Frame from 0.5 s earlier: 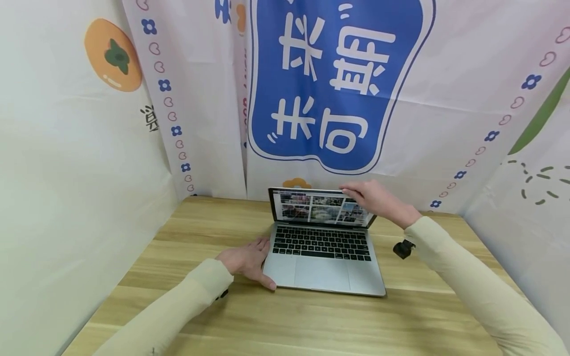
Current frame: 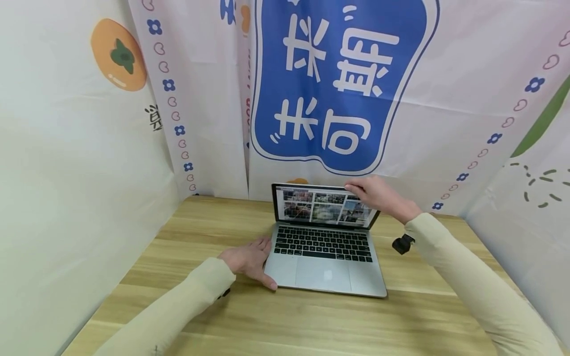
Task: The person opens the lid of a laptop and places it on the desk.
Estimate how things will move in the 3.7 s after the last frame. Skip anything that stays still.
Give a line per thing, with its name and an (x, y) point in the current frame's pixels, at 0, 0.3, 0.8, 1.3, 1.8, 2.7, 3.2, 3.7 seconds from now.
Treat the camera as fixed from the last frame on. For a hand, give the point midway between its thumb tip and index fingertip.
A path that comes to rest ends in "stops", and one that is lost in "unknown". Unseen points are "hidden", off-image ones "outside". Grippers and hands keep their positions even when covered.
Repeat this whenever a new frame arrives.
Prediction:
right hand: (338, 192) (345, 186) (345, 181) (351, 179) (356, 177) (360, 169) (364, 170) unknown

